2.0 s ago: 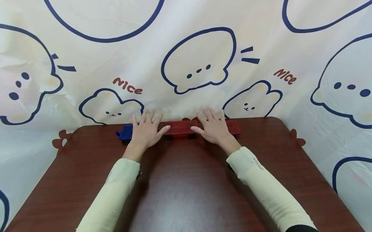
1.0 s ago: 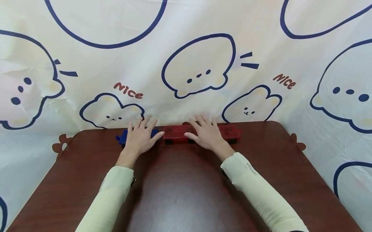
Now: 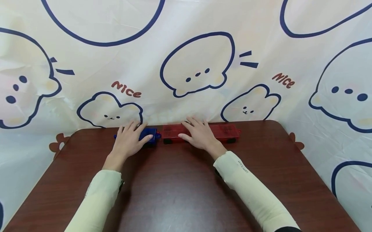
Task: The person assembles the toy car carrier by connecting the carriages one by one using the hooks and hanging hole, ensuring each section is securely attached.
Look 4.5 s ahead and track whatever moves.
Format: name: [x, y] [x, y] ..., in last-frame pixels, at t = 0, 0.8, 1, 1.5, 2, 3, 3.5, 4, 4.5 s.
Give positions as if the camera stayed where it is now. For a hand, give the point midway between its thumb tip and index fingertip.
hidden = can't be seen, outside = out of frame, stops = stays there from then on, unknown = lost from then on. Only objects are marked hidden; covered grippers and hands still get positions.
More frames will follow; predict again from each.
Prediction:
right hand: [176, 129] [170, 130] stops

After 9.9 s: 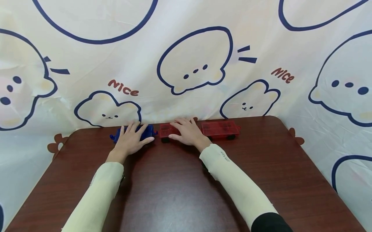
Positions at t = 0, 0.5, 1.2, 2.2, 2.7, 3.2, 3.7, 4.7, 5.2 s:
left hand: [147, 131] [150, 128] [155, 128] [162, 128] [166, 127] [168, 127] [171, 128] [175, 129] [177, 130]

